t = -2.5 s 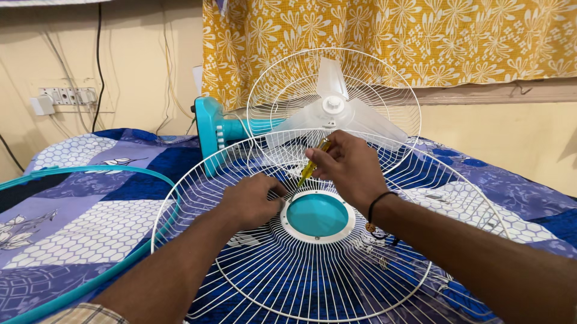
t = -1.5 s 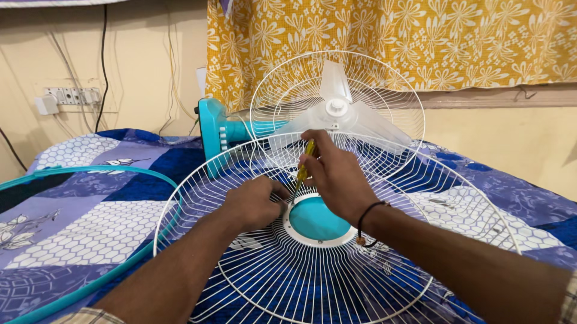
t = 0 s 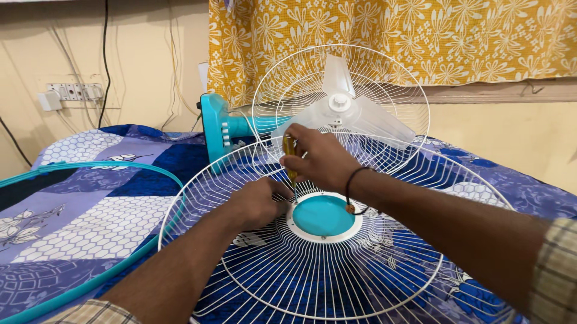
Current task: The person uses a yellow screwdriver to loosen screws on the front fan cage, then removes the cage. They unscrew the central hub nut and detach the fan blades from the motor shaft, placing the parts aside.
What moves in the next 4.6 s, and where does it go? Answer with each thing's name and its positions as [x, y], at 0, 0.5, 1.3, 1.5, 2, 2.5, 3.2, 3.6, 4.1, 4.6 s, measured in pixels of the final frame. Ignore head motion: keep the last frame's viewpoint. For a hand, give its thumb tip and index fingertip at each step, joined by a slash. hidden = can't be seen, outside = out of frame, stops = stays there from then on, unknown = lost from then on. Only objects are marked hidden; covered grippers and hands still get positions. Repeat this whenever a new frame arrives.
yellow screwdriver: [291, 167] [302, 168] [317, 138] [316, 168] [315, 170] [314, 172] [300, 169] [328, 142] [315, 170] [316, 169]
left hand: [287, 209]/[288, 198] [290, 210]/[291, 199] [288, 210]/[290, 196] [287, 210]/[290, 197] [282, 206]/[283, 190] [274, 200]/[282, 185] [262, 176]/[268, 161] [267, 183]/[270, 170] [262, 181]/[271, 166] [261, 177]/[270, 165]
right hand: [282, 162]/[289, 149] [296, 159]/[298, 153] [317, 119]/[323, 121] [310, 152]/[324, 158] [309, 154]/[323, 158] [308, 155]/[321, 161] [295, 168]/[294, 154] [329, 122]/[335, 123] [309, 155]/[326, 160] [309, 154]/[326, 160]

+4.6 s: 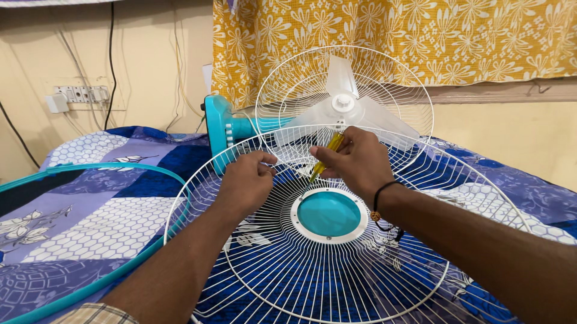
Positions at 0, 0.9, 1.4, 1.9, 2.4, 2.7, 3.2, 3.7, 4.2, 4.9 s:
yellow screwdriver: [320, 166] [313, 162] [323, 154] [322, 164] [320, 167] [306, 165] [333, 141] [320, 165] [318, 165] [308, 166]
left hand: [264, 174]/[273, 161] [266, 163]/[272, 144] [283, 159]/[282, 146] [271, 171]/[272, 156] [270, 165]/[270, 152] [265, 164]/[266, 152] stops
right hand: [313, 150]/[330, 156] [307, 160]/[310, 149] [322, 138]/[334, 140] [318, 148]/[334, 155] [315, 154]/[334, 158] [299, 164]/[300, 141] [337, 128]/[345, 127] [315, 149]/[333, 153] [315, 150]/[334, 152] [307, 162]/[298, 144]

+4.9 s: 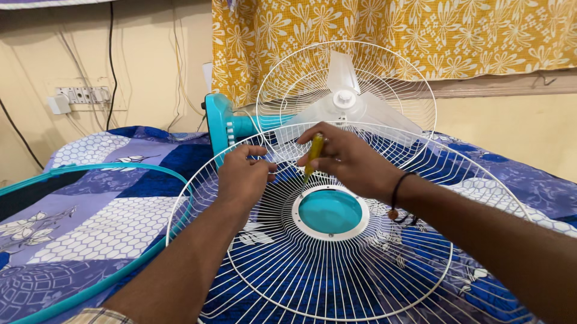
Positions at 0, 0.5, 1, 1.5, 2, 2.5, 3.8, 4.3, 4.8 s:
yellow screwdriver: [310, 166] [323, 163] [320, 166] [321, 159] [324, 165] [320, 168] stops
right hand: [309, 162]/[299, 144] [322, 150]/[337, 147] [317, 156]/[335, 151] [326, 158]/[317, 134] [321, 150]/[334, 149] [317, 157]/[336, 152] [317, 159]/[335, 157] [314, 159]/[326, 144] [316, 157]/[333, 155]

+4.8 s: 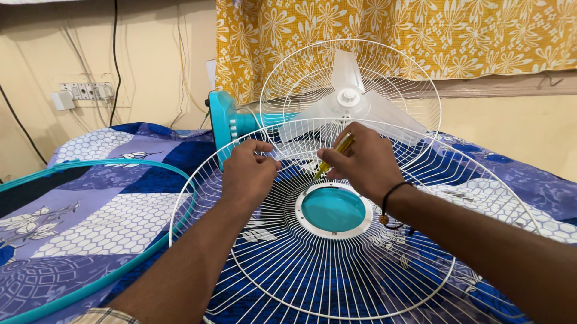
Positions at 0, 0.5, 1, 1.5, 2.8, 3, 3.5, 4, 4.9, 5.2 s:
yellow screwdriver: [325, 166] [319, 164] [376, 133] [365, 183] hidden hidden hidden [383, 200] stops
small metal screw: [305, 194] [305, 194] [305, 194] [305, 194] hidden hidden hidden [331, 166] [395, 163] [449, 162]
left hand: [274, 162]/[269, 150] [269, 163]/[269, 150] [272, 164]/[271, 151] [274, 164]/[272, 151] [274, 147]/[276, 139] [278, 151]/[280, 144] [286, 160]/[285, 151] [313, 162]/[317, 166] [382, 155]/[381, 167] [408, 160]/[393, 153]
right hand: [320, 154]/[337, 152] [320, 168]/[316, 154] [379, 119]/[384, 121] [372, 186]/[375, 178] [295, 198]/[318, 210] [302, 197]/[313, 208] [306, 189]/[312, 197] [336, 172]/[334, 171] [399, 169]/[395, 171] [452, 170]/[445, 171]

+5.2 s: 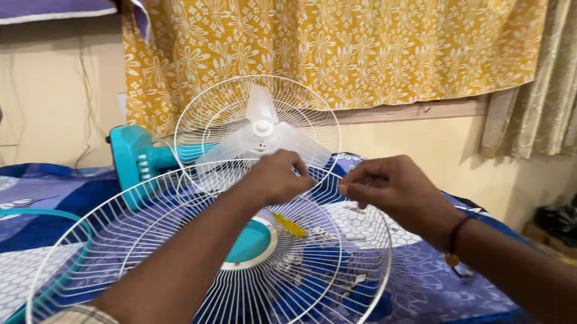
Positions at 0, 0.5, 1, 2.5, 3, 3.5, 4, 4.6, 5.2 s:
yellow screwdriver: [285, 223] [285, 223] [296, 221] [241, 148] [251, 197] [244, 211] [241, 212] [221, 213] [227, 217]
small metal screw: [341, 184] [393, 219] hidden hidden hidden hidden hidden hidden hidden
left hand: [314, 184]/[303, 178] [306, 227]/[295, 196] [303, 240]/[291, 216] [238, 237]/[227, 205] [217, 225]/[213, 209] [220, 223]/[218, 209] [218, 224]/[216, 208] [204, 198]/[203, 185] [194, 188]/[197, 179]
right hand: [344, 191]/[341, 192] [393, 225]/[396, 220] [390, 237]/[387, 228] [265, 123]/[267, 137] [269, 163]/[272, 184] [260, 180]/[265, 199] [256, 184]/[263, 199] [229, 192]/[233, 193] [258, 192]/[240, 191]

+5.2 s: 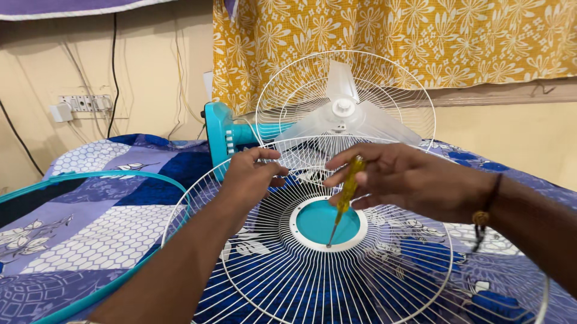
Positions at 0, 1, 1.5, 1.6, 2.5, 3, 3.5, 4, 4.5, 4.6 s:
yellow screwdriver: [344, 199] [348, 196] [340, 201] [340, 200] [339, 198] [324, 202] [341, 180] [346, 191] [343, 183] [346, 180]
left hand: [278, 166]/[279, 158] [294, 183]/[293, 177] [293, 181]/[290, 173] [292, 179]/[288, 170] [286, 178]/[285, 169] [281, 177]/[283, 169] [286, 178]/[286, 170] [285, 183]/[285, 176] [284, 182]/[283, 178] [283, 178]/[281, 174]
right hand: [353, 176]/[330, 173] [343, 164]/[351, 177] [330, 174]/[349, 184] [328, 173]/[349, 183] [321, 177]/[344, 183] [315, 189]/[316, 187] [347, 157]/[335, 156] [344, 166]/[349, 177] [338, 163]/[348, 168] [341, 160]/[351, 165]

